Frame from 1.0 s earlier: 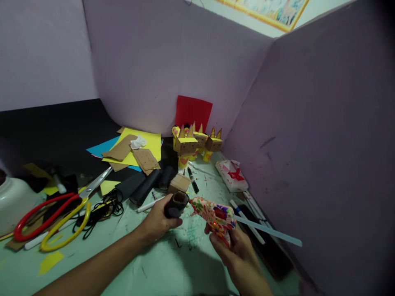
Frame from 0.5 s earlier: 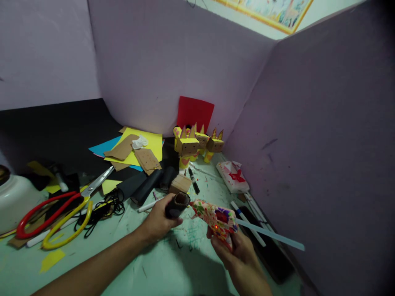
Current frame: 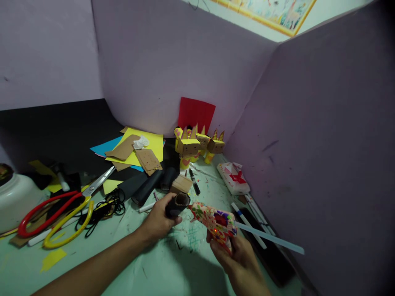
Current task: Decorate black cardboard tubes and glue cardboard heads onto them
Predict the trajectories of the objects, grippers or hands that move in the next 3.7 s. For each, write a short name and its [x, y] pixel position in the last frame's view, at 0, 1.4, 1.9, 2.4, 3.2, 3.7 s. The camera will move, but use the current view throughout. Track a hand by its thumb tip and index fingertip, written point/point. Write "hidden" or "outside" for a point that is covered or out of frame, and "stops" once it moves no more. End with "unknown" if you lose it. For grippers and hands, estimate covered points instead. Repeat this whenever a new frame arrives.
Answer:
left hand: [181, 220]/[183, 203] [177, 216]/[181, 201] [178, 216]/[181, 201] [177, 215]/[181, 201] stops

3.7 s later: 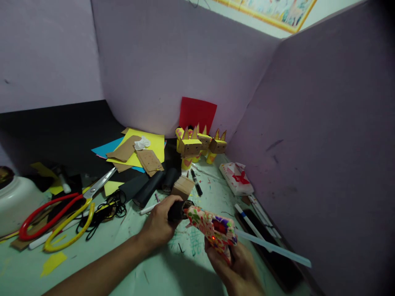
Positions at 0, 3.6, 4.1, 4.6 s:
colorful patterned hot glue gun: [214, 228] [220, 199] stops
right hand: [210, 243]/[207, 240] [211, 219]/[205, 221] unknown

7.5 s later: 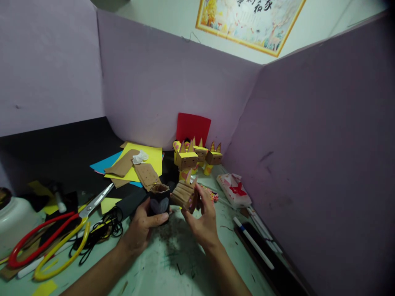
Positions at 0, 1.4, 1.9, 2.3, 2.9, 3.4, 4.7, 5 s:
black cardboard tube with a heart: [159, 201] [154, 199] [174, 219] [178, 226] [175, 223] [175, 223] [175, 231] [169, 235]
cardboard box head with pointed ears: [185, 196] [179, 201] [205, 185] [190, 195] [184, 204] [184, 203] [178, 213] [179, 212]
left hand: [170, 213]/[168, 197] [168, 207]/[167, 195] [179, 235]/[181, 216] [187, 243]/[186, 232] [185, 238]/[188, 219] [185, 242]/[186, 224] [184, 242]/[189, 221] [171, 259]/[186, 220]
right hand: [185, 209]/[195, 185] [189, 209]/[186, 193] [210, 192]/[208, 182] [195, 201]/[194, 185] [190, 212]/[193, 190] [188, 213]/[194, 189] [181, 225]/[186, 195] [181, 224]/[185, 195]

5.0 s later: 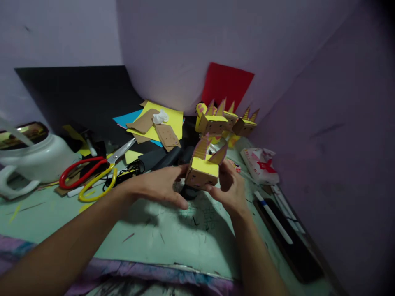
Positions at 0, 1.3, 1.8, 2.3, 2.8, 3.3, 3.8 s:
black cardboard tube with a heart: [190, 192] [200, 183] [200, 186] [203, 184] [207, 195] [200, 188] [198, 187]
cardboard box head with pointed ears: [202, 173] hidden hidden [193, 160] [204, 159] [205, 166] [201, 164]
right hand: [203, 185]/[210, 157] [185, 191]/[186, 178] [185, 190]/[185, 181] [186, 190]/[186, 180] [198, 198]/[190, 185] [187, 188]/[190, 183] [183, 191]/[188, 182]

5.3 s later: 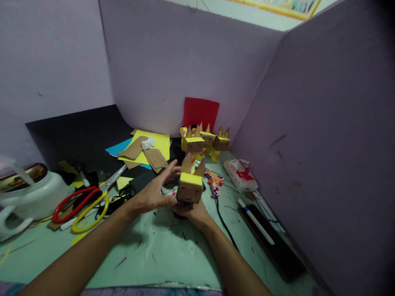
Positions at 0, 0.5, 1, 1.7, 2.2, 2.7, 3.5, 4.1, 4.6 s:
black cardboard tube with a heart: [183, 209] [191, 197] [194, 200] [190, 203] [204, 193] [191, 202] [186, 205] [189, 197] [181, 191]
cardboard box head with pointed ears: [189, 188] [203, 173] [208, 179] [203, 181] [216, 178] [207, 180] [203, 183] [206, 179] [199, 173]
left hand: [178, 198]/[177, 161] [198, 213]/[200, 192] [203, 216]/[197, 206] [201, 213]/[193, 208] [184, 194]/[188, 184] [194, 206]/[199, 193] [190, 203]/[191, 203] [193, 203]/[193, 187] [182, 195]/[187, 182]
right hand: [176, 208]/[178, 201] [184, 196]/[187, 185] [210, 176]/[206, 172] [202, 180]/[200, 176] [224, 172]/[221, 167] [212, 175]/[207, 172] [206, 179]/[204, 175] [215, 176]/[208, 171] [218, 176]/[205, 170]

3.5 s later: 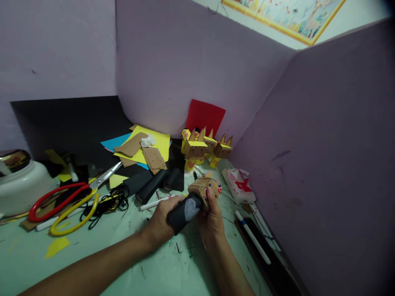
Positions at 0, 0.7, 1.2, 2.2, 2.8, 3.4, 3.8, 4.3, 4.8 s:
black cardboard tube with a heart: [185, 214] [189, 206] [181, 198] [182, 206] [184, 204] [194, 213] [193, 214] [182, 205] [180, 210]
cardboard box head with pointed ears: [204, 192] [208, 188] [203, 181] [205, 186] [212, 185] [199, 193] [194, 194] [179, 179] [181, 183]
left hand: [190, 212]/[190, 213] [193, 214]/[194, 195] [182, 202]/[188, 189] [186, 207]/[188, 195] [188, 212]/[188, 213] [181, 214]/[184, 186] [195, 205]/[188, 174] [181, 176]/[180, 166] [186, 184]/[183, 173]
right hand: [209, 188]/[206, 183] [219, 186]/[211, 179] [224, 187]/[209, 178] [215, 187]/[204, 179] [217, 188]/[214, 179] [198, 204]/[200, 179] [195, 212]/[200, 176] [169, 223]/[174, 203] [167, 222]/[173, 210]

